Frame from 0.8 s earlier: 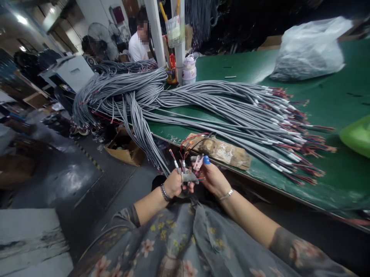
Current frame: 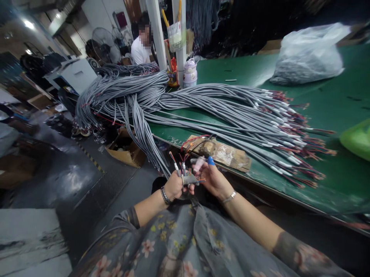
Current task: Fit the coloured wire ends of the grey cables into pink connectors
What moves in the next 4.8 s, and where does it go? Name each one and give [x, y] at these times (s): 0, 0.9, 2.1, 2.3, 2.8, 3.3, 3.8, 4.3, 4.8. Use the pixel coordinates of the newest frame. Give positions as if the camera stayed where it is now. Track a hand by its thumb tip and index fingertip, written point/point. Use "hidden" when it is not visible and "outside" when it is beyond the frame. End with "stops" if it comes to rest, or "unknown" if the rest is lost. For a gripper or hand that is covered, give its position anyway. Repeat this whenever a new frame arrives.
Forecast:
bunch of grey cables with coloured wire ends: [181, 172] [181, 174] [180, 174] [177, 175] [178, 173] [179, 174] [177, 179] [180, 177] [183, 182]
left hand: [198, 177]/[193, 183] [197, 174]/[194, 181] [196, 174]/[192, 180] [195, 175]/[191, 181] [194, 171]/[190, 177] [196, 173]/[192, 179] [193, 178]/[190, 188] [197, 179]/[192, 188] [199, 184]/[195, 193]
right hand: [207, 156]/[195, 164] [202, 160]/[194, 164] [202, 158]/[194, 164] [204, 156]/[195, 164] [203, 159]/[197, 165] [200, 159]/[195, 162] [194, 176]/[194, 178] [195, 179]/[195, 179] [191, 179]/[195, 182]

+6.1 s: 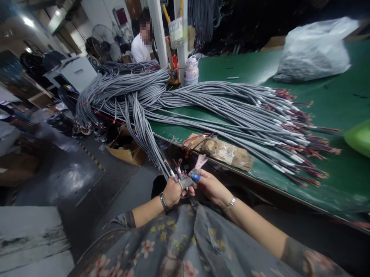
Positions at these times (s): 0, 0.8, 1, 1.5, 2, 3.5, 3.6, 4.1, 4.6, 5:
right hand: [191, 175]/[193, 178] [191, 175]/[192, 179] [191, 175]/[193, 178] [201, 162]/[197, 169] [204, 156]/[194, 165] [203, 156]/[191, 162] [204, 156]/[192, 160] [205, 157]/[195, 160] [204, 157]/[196, 163] [203, 159]/[194, 164]

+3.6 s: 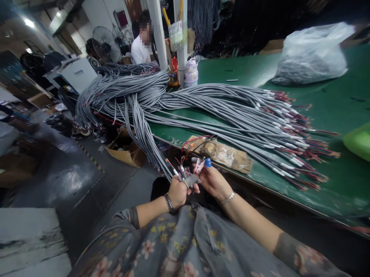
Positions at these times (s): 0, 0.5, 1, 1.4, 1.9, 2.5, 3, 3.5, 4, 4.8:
bunch of grey cables with coloured wire ends: [180, 175] [178, 177] [177, 175] [179, 175] [175, 177] [177, 175] [178, 175] [177, 179] [184, 188] [178, 198]
left hand: [198, 173]/[197, 181] [197, 176]/[196, 183] [196, 174]/[194, 181] [196, 173]/[194, 181] [193, 176]/[193, 182] [195, 174]/[194, 180] [196, 174]/[193, 181] [193, 177]/[194, 180] [204, 194]/[201, 197] [195, 200]/[198, 193]
right hand: [204, 158]/[191, 162] [205, 159]/[194, 163] [204, 160]/[196, 165] [203, 162]/[194, 166] [202, 160]/[196, 165] [204, 161]/[201, 169] [202, 158]/[197, 162] [218, 166]/[212, 172] [202, 192]/[198, 188] [206, 188]/[204, 188]

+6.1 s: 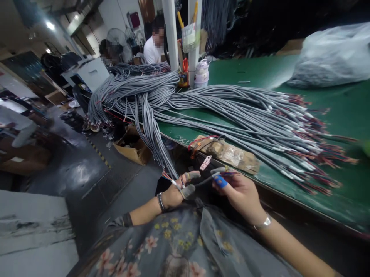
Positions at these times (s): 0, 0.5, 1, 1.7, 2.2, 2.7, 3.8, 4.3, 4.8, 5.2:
bunch of grey cables with coloured wire ends: [175, 182] [173, 167] [174, 170] [180, 165] [189, 174] [185, 175] [186, 173] [183, 173] stops
left hand: [196, 188]/[201, 175] [182, 164]/[191, 172] [181, 170]/[184, 166] [194, 170]/[198, 171] [203, 181]/[199, 197] [202, 178]/[198, 188] [202, 179]/[197, 191] [199, 176]/[195, 190] [200, 177]/[197, 192] [199, 176]/[195, 189]
right hand: [213, 176]/[212, 178] [196, 181]/[194, 183] [181, 186]/[179, 187] [186, 186]/[185, 192] [200, 179]/[196, 179] [198, 177]/[200, 181] [199, 178]/[204, 182] [200, 177]/[201, 182] [197, 176]/[200, 181] [207, 170]/[206, 177]

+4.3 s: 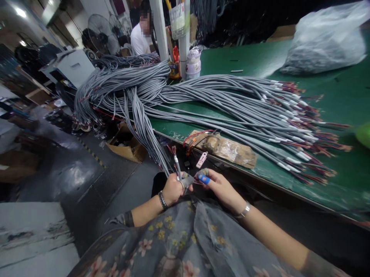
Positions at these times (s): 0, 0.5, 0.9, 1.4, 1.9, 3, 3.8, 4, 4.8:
bunch of grey cables with coloured wire ends: [179, 172] [180, 172] [177, 172] [179, 172] [173, 172] [185, 164] [180, 165] [181, 164] [185, 163]
left hand: [195, 174]/[192, 188] [196, 176]/[194, 191] [195, 175]/[191, 187] [197, 178]/[193, 189] [191, 172]/[187, 182] [203, 173]/[196, 180] [198, 179]/[191, 185] [199, 176]/[191, 182] [202, 175]/[194, 181]
right hand: [196, 176]/[197, 180] [193, 175]/[197, 179] [203, 168]/[202, 174] [193, 175]/[198, 179] [205, 161]/[199, 168] [205, 151]/[198, 160] [206, 153]/[198, 159] [204, 155]/[199, 161] [206, 153]/[197, 160]

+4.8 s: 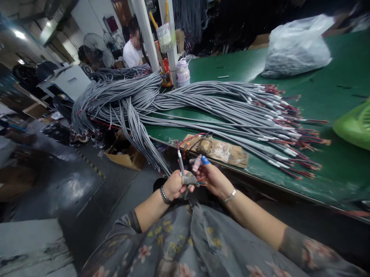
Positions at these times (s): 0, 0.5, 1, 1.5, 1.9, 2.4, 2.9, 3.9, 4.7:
bunch of grey cables with coloured wire ends: [182, 168] [176, 172] stops
left hand: [199, 178]/[192, 185] [195, 176]/[192, 187] [194, 173]/[192, 183] [194, 173]/[192, 182] [195, 174]/[193, 183] [194, 176]/[192, 186] [195, 173]/[192, 182] stops

